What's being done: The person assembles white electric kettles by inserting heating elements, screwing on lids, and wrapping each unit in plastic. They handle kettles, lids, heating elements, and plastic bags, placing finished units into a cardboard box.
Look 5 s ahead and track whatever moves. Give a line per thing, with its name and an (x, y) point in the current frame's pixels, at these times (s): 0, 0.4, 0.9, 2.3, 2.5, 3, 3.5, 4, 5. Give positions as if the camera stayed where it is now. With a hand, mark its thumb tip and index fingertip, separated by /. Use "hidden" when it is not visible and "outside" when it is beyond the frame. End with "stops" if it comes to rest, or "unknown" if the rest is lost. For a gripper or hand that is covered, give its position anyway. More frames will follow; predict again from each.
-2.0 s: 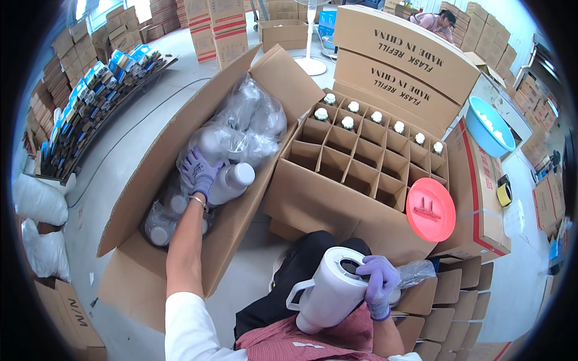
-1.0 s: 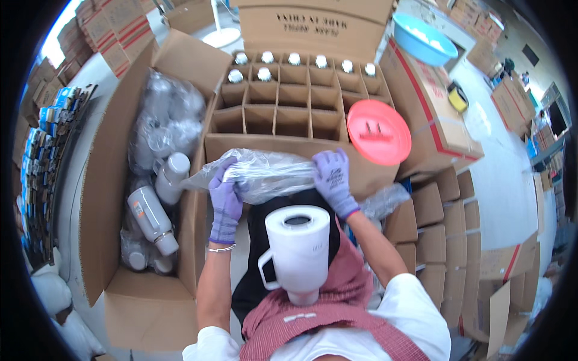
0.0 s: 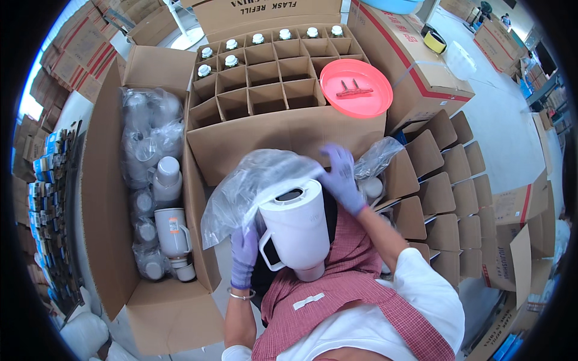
white flask jug with handle: (296, 230) (297, 234) (443, 242) hidden hidden hidden hidden hidden hidden
clear plastic bag: (251, 188) (280, 207) (436, 233) hidden hidden hidden hidden hidden hidden
white flask jug with handle: (172, 233) (172, 233) (172, 233) (172, 233) (170, 234) (281, 195) (301, 249) (294, 242) (300, 238)
round white flask base with black center: hidden hidden hidden hidden hidden (270, 161) (297, 229) (289, 209) (289, 175)
left hand: (249, 230)/(248, 220) (268, 261)/(252, 240) (383, 270)/(402, 248) (183, 233)/(173, 233) (182, 230)/(178, 230) (233, 177)/(247, 163) (270, 209)/(279, 190) (262, 207)/(279, 203) (284, 211)/(280, 172)
right hand: (316, 166)/(323, 153) (334, 271)/(330, 258) (446, 286)/(489, 269) (396, 265)/(396, 256) (351, 231)/(346, 214) (280, 186)/(279, 167) (321, 229)/(314, 223) (308, 255)/(298, 214) (296, 155)/(290, 129)

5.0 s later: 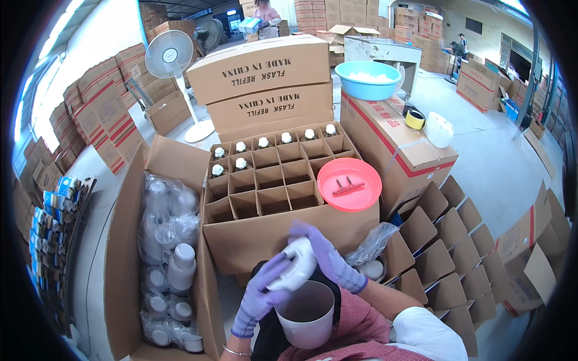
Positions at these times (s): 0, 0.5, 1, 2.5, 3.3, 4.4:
white flask jug with handle: (306, 316) (306, 316) hidden (299, 310) (269, 304) (293, 307)
round white flask base with black center: (294, 264) (319, 221) (348, 190) (348, 190) (348, 190) (303, 189)
silver glass flask liner: (331, 131) (331, 131) (331, 128) (276, 283) (278, 289) (292, 301)
left hand: (291, 292)/(287, 262) (313, 268)/(312, 241) (310, 286)/(309, 260) (274, 292)/(259, 260) (258, 316)/(269, 309) (266, 239)/(271, 228)
right hand: (300, 248)/(295, 228) (325, 220)/(323, 203) (324, 137)/(324, 127) (331, 304)/(329, 285) (270, 303)/(261, 256) (315, 203)/(305, 178)

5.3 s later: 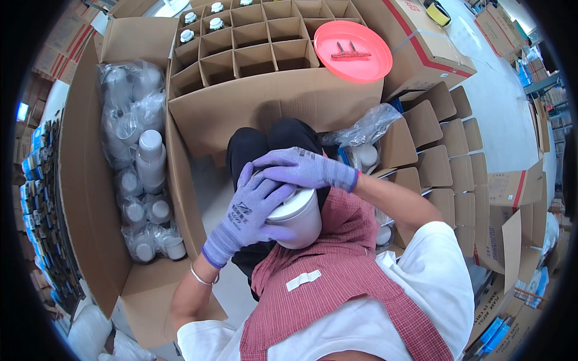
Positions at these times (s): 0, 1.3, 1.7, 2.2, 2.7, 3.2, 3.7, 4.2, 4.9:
white flask jug with handle: (293, 215) (304, 242) (328, 183) (314, 175) (308, 149) (286, 122) (251, 130) (273, 156) (292, 198)
round white flask base with black center: (285, 191) (336, 216) (366, 173) (350, 158) (355, 147) (317, 101) (264, 106) (312, 132) (287, 167)
red two-pronged wrench: (350, 54) (350, 54) (350, 54) (350, 54) (350, 54) (350, 54) (344, 39) (334, 117) (350, 55)
left hand: (293, 235)/(291, 187) (284, 213)/(294, 207) (296, 193)/(306, 163) (269, 160)/(278, 146) (298, 164)/(307, 146) (226, 122)/(236, 111) (208, 121)/(221, 119) (216, 138)/(230, 138) (192, 200)/(191, 189)
right hand: (277, 184)/(261, 175) (339, 242)/(312, 206) (355, 140)/(337, 143) (349, 149)/(333, 122) (346, 109)/(318, 112) (316, 74)/(304, 57) (332, 39)/(326, 37) (327, 136)/(325, 125) (333, 56)/(333, 47)

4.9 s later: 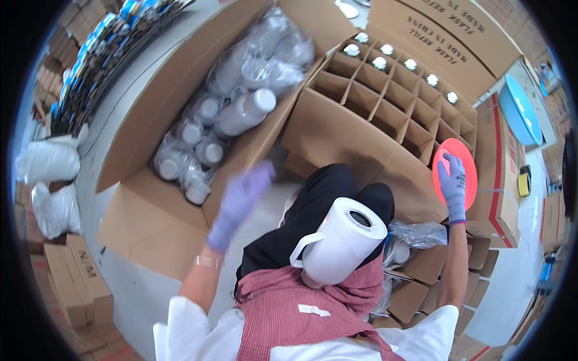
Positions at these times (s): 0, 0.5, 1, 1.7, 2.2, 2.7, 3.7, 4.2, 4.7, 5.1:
white flask jug with handle: (341, 244) (341, 244) (341, 244) (347, 207) (362, 186) (352, 239) (352, 239) (352, 239) (352, 239) (340, 240)
white flask jug with handle: (239, 116) (248, 104) (248, 110) (238, 122) stops
round white flask base with black center: (359, 219) (359, 219) (359, 219) (347, 162) (350, 136) (364, 215) (364, 215) (364, 215) (364, 215) (355, 215)
white cup lid: (262, 102) (262, 102) (281, 111) (400, 264) (366, 246) hidden hidden hidden hidden hidden
clear plastic bag: (237, 72) (237, 72) (237, 72) (237, 72) (237, 72) (237, 72) (321, 58) (377, 129) (337, 172) (335, 184)
left hand: (266, 179)/(268, 169) (271, 112)/(263, 77) (273, 130)/(255, 92) (312, 189)/(318, 190) (314, 170)/(318, 183) (304, 162)/(305, 152) (280, 32)/(279, 20) (366, 123)/(369, 122) (318, 204)/(324, 190) (307, 220)/(309, 196)
right hand: (441, 163)/(445, 156) (369, 169)/(376, 145) (289, 136)/(278, 102) (397, 289)/(415, 252) (389, 250)/(353, 241) (412, 224)/(410, 210) (393, 61)/(384, 57) (435, 90)/(433, 85) (388, 222)/(408, 211) (333, 276)/(350, 259)

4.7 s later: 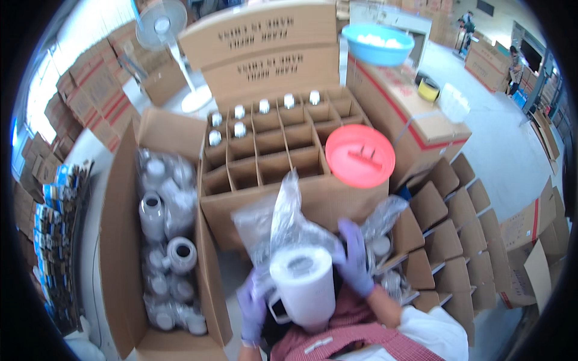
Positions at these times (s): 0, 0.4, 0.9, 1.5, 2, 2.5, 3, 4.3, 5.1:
white flask jug with handle: (304, 287) (303, 290) (396, 247) outside outside hidden hidden hidden hidden
white flask jug with handle: (182, 255) (182, 255) (182, 255) (182, 255) (182, 255) (182, 255) (178, 256) (305, 294) (303, 291)
round white flask base with black center: hidden hidden hidden hidden hidden hidden hidden (301, 277) (297, 265)
white cup lid: hidden hidden (413, 270) outside outside hidden hidden hidden hidden
clear plastic bag: (284, 233) (292, 242) (322, 195) outside outside hidden hidden hidden hidden
left hand: (263, 280)/(263, 266) (272, 293)/(260, 276) (362, 294)/(367, 274) (376, 256)/(384, 247) (365, 266)/(372, 257) (237, 215)/(235, 201) (198, 257)/(189, 236) (273, 269)/(288, 260) (249, 265)/(260, 249)
right hand: (333, 247)/(341, 227) (332, 314)/(330, 295) (392, 281)/(432, 257) outside outside (410, 343)/(418, 333) (360, 282)/(358, 264) (324, 299)/(310, 286) (325, 260)/(321, 239)

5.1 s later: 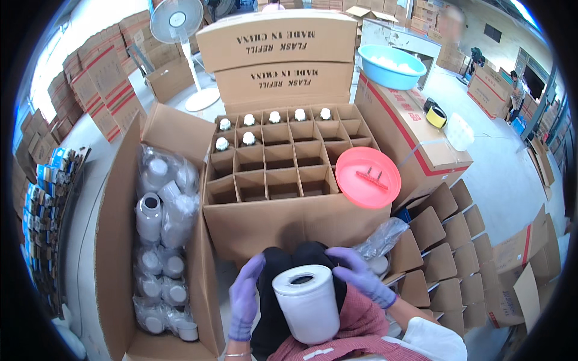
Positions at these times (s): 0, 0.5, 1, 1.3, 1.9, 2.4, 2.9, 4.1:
white flask jug with handle: (307, 305) (308, 307) (304, 297) (304, 297) (304, 297) (304, 297) (295, 310) (299, 293)
round white flask base with black center: (302, 280) (295, 265) (294, 182) (306, 162) stops
silver glass flask liner: (325, 115) (325, 115) (325, 115) (325, 115) (328, 93) (281, 210) (256, 300) hidden
left hand: (257, 278)/(267, 262) (296, 292)/(289, 257) (281, 213)/(273, 187) (271, 190)/(262, 172) (273, 187)/(263, 169) (279, 229)/(251, 181) (251, 306)/(241, 290) (285, 289)/(281, 279)
right hand: (330, 276)/(327, 255) (297, 293)/(292, 252) (293, 183)/(297, 172) (304, 131)/(312, 127) (335, 94)/(337, 84) (321, 215)/(311, 217) (328, 324)/(327, 307) (339, 287)/(333, 265)

